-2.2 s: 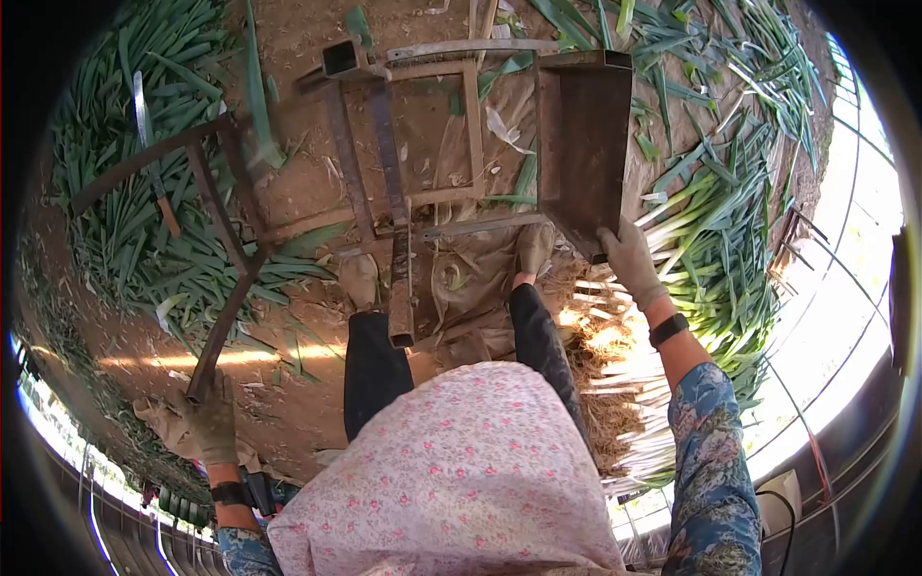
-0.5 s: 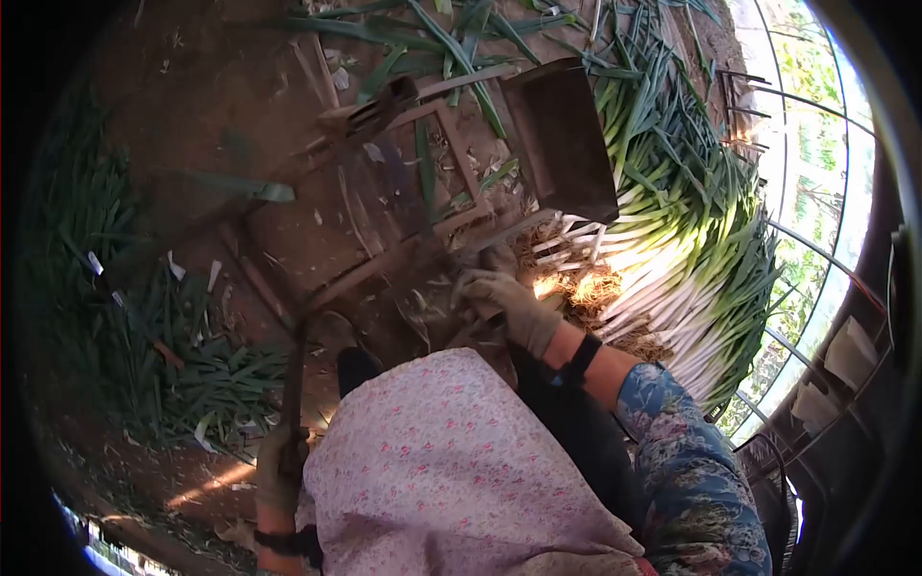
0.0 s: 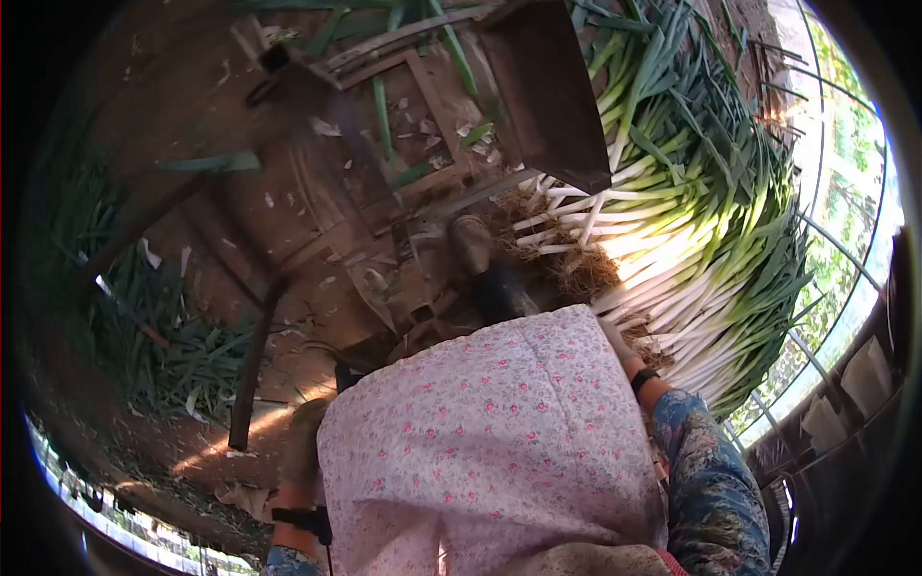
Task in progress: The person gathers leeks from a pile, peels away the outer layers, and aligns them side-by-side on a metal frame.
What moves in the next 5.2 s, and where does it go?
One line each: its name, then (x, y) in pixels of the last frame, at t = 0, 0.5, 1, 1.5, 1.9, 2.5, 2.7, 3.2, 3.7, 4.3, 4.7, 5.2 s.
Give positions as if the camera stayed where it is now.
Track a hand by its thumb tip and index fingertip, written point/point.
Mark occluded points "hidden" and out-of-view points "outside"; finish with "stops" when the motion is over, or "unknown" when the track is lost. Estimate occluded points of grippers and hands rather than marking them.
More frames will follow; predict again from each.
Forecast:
long leek: hidden hidden hidden hidden hidden (703, 414) (703, 414) (703, 414) (711, 426) (689, 455) (671, 438) (725, 435)
left hand: (316, 419)/(321, 403) (393, 306)/(396, 296) (376, 312)/(378, 303) (348, 401)/(346, 386) (379, 501)/(374, 486) (528, 457)/(526, 441) (564, 437)/(561, 420) (602, 424)/(599, 406) (505, 496)/(495, 477) (639, 463)/(655, 454) (627, 473)/(629, 459) (667, 459)/(670, 441)
right hand: (577, 331)/(576, 323) (463, 258)/(467, 251) (463, 239)/(467, 234) (472, 269)/(473, 260) (593, 391)/(588, 377) (581, 414)/(578, 406) (606, 424)/(605, 416) (701, 432)/(704, 432) (708, 423)/(705, 422) (658, 449)/(655, 444) (696, 431)/(698, 422) (767, 439)/(770, 431)

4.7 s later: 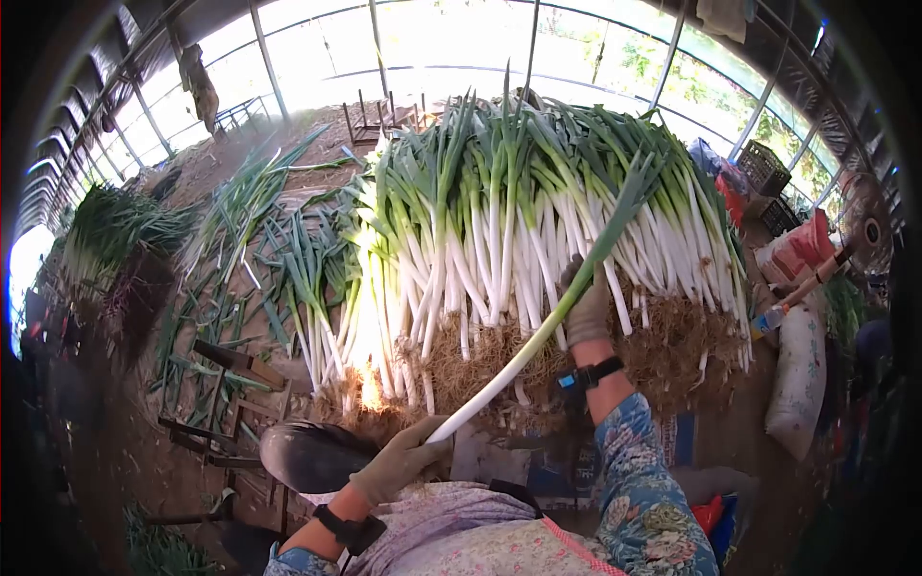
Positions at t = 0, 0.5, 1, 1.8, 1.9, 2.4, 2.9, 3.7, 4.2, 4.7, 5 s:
long leek: (550, 324) (499, 221) (464, 246) (455, 245) (456, 252) (463, 263) (455, 251) (466, 248) (459, 260) (453, 284) (464, 287)
long leek: (494, 230) (494, 230) (489, 207) (476, 237) (472, 244) (465, 259) (466, 244) (488, 243) (472, 258) (449, 296) (461, 293)
long leek: hidden hidden (586, 218) (586, 218) (586, 218) (586, 218) (586, 218) (592, 224) (538, 216) (527, 268) (491, 271)
left hand: (449, 444)/(458, 428) (439, 367)/(447, 350) (445, 340)/(450, 338) (429, 350)/(435, 345) (435, 357)/(442, 352) (470, 384)/(461, 360) (440, 380)/(444, 357) (448, 383)/(451, 361) (446, 390)/(449, 365) (447, 394)/(451, 369) (462, 402)/(460, 373)
right hand: (599, 259)/(584, 256) (522, 112)/(512, 114) (491, 251)/(494, 234) (487, 304)/(488, 302) (479, 314)/(475, 316) (457, 330)/(473, 325) (540, 277)/(552, 264) (587, 263)/(597, 254) (530, 299)/(505, 286) (512, 301)/(505, 299) (476, 315)/(478, 312)

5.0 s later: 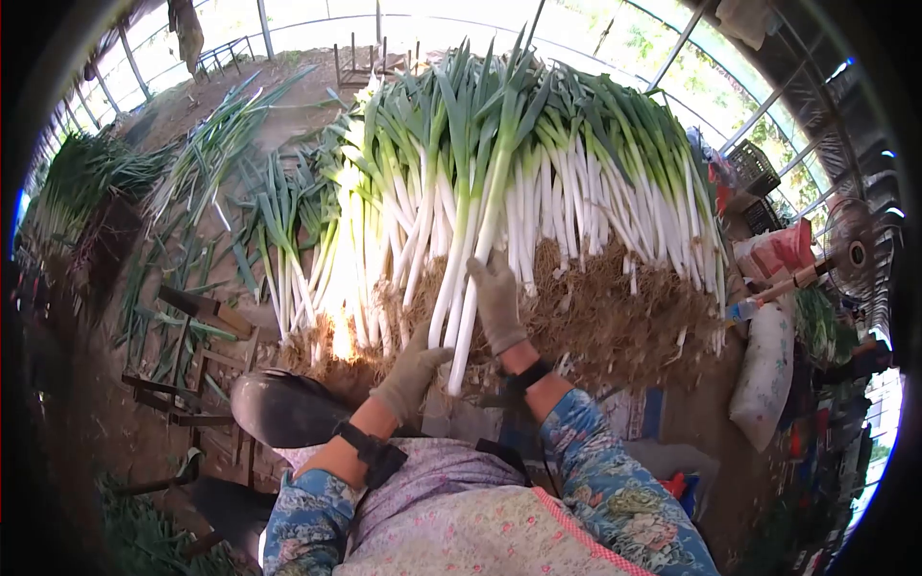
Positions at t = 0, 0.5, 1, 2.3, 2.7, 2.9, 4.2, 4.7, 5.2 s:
long leek: (461, 230) (464, 232) (507, 265) (114, 473) hidden hidden (201, 443) (203, 434) (204, 431)
long leek: (473, 230) (476, 232) (520, 265) (107, 463) hidden hidden (200, 440) (200, 431) (201, 428)
long leek: (491, 216) (494, 217) (535, 257) (124, 368) hidden hidden (223, 438) (205, 420) (205, 417)
left hand: (452, 354)/(449, 322) (468, 361)/(460, 330) (500, 319)/(506, 316) (81, 422)/(67, 374) unknown
right hand: (472, 261)/(474, 258) (474, 265)/(450, 268) (524, 352)/(510, 350) (343, 565)/(328, 527) (130, 528)/(109, 491) (87, 505)/(78, 494) (215, 377)/(215, 382) (202, 372)/(197, 371) (206, 386)/(201, 384)

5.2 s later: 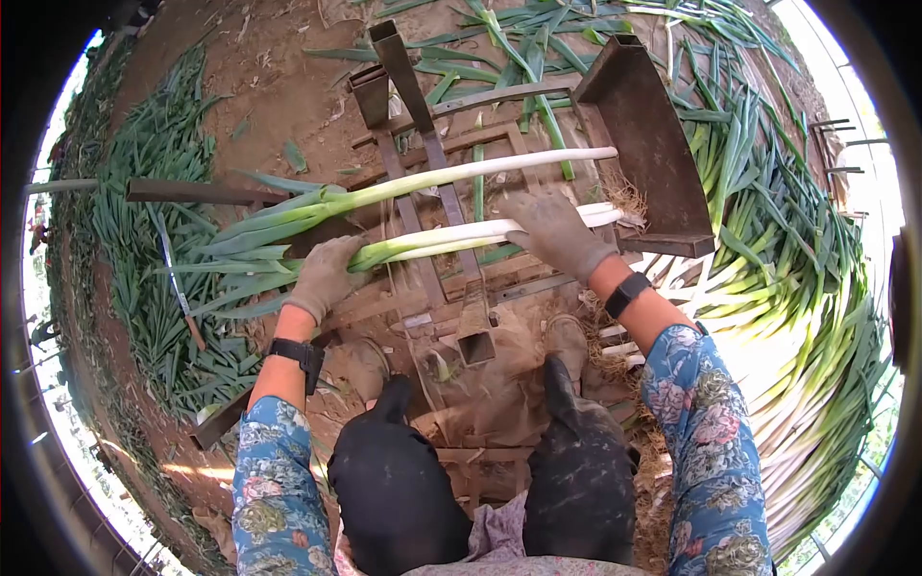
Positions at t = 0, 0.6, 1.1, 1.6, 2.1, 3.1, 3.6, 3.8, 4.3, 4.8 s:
long leek: (418, 253) (440, 267) (451, 282) (423, 289) (423, 289) (406, 297) (494, 300) stops
long leek: (418, 240) (437, 248) (453, 265) (422, 273) (422, 273) (402, 281) (488, 288) stops
long leek: (403, 184) (403, 184) (403, 184) (403, 184) (413, 227) (401, 265) (482, 276) stops
left hand: (365, 275)/(364, 242) (373, 275)/(368, 244) (409, 284)/(407, 269) (280, 189)/(286, 177) (336, 252)/(337, 221) (358, 266)/(353, 250) (317, 277)/(317, 257) unknown
right hand: (513, 225)/(508, 212) (519, 260)/(511, 235) (542, 260)/(537, 230) (525, 218)/(523, 187) (519, 204)/(514, 189) (526, 240)/(527, 227) (628, 385)/(643, 358) unknown

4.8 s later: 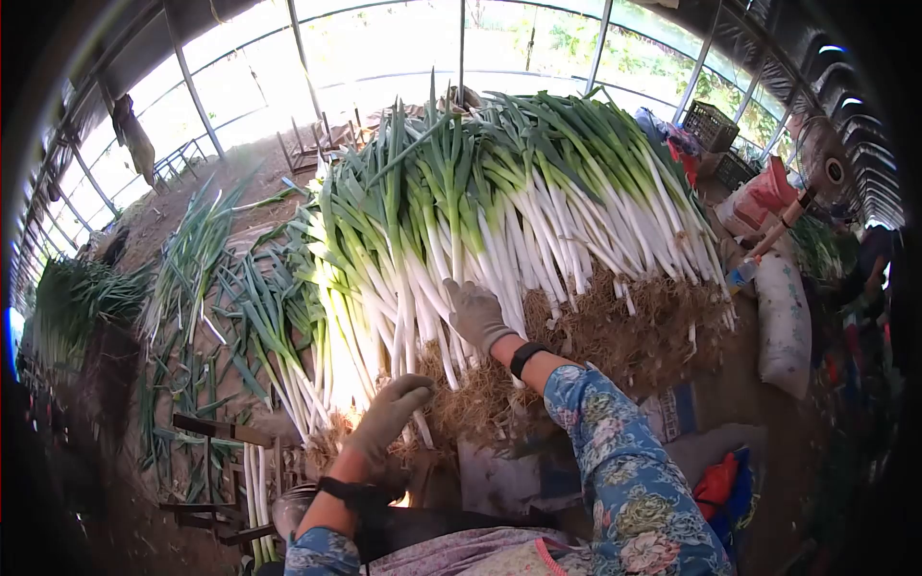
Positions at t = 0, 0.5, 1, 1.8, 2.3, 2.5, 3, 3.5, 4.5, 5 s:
long leek: (435, 256) (432, 260) (423, 272) (409, 273) stops
long leek: (457, 248) (453, 252) (449, 264) (423, 270) stops
long leek: hidden (482, 260) (482, 260) (484, 258) (443, 253) (442, 255) (444, 257) (445, 262) (436, 270) (444, 272)
long leek: hidden hidden hidden hidden hidden hidden hidden (532, 204) (508, 212) (479, 234)
left hand: (424, 390)/(429, 383) (439, 347)/(439, 339) (437, 355)/(447, 352) (436, 384)/(431, 378) (462, 369)/(465, 359) (448, 358)/(450, 345) (453, 361)/(455, 349) (457, 375)/(455, 363) (433, 393)/(439, 381) (455, 393)/(459, 381)
right hand: (453, 310)/(450, 276) (440, 304)/(454, 284) (440, 317)/(450, 308) (487, 303)/(495, 281) (440, 292)/(443, 289) (465, 274)/(472, 260) (481, 305)/(498, 272) (541, 247)/(562, 220) (532, 251)/(544, 226) (479, 300)/(478, 276)

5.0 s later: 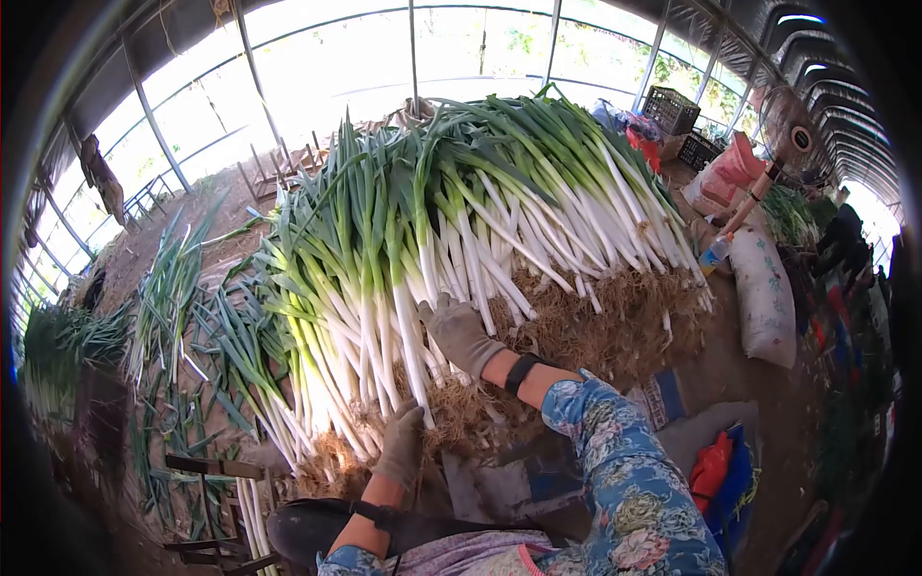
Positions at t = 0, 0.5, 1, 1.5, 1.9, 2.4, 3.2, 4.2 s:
pair of leeks: hidden (469, 230) (466, 235) (459, 296) (456, 336) (468, 339) (455, 349) (397, 403)
left hand: (422, 412)/(426, 399) (418, 415)/(422, 403) (420, 414)/(408, 396) (472, 403)/(489, 398) (462, 449)/(465, 431) (464, 445)/(490, 444) (487, 457)/(481, 442) (396, 548)/(402, 534)
right hand: (436, 318)/(432, 293) (479, 283)/(485, 255) (471, 276)/(489, 258) (458, 390)/(458, 370) (443, 347)/(442, 346) (458, 347)/(453, 346) (457, 377)/(443, 366) (415, 344)/(396, 347)

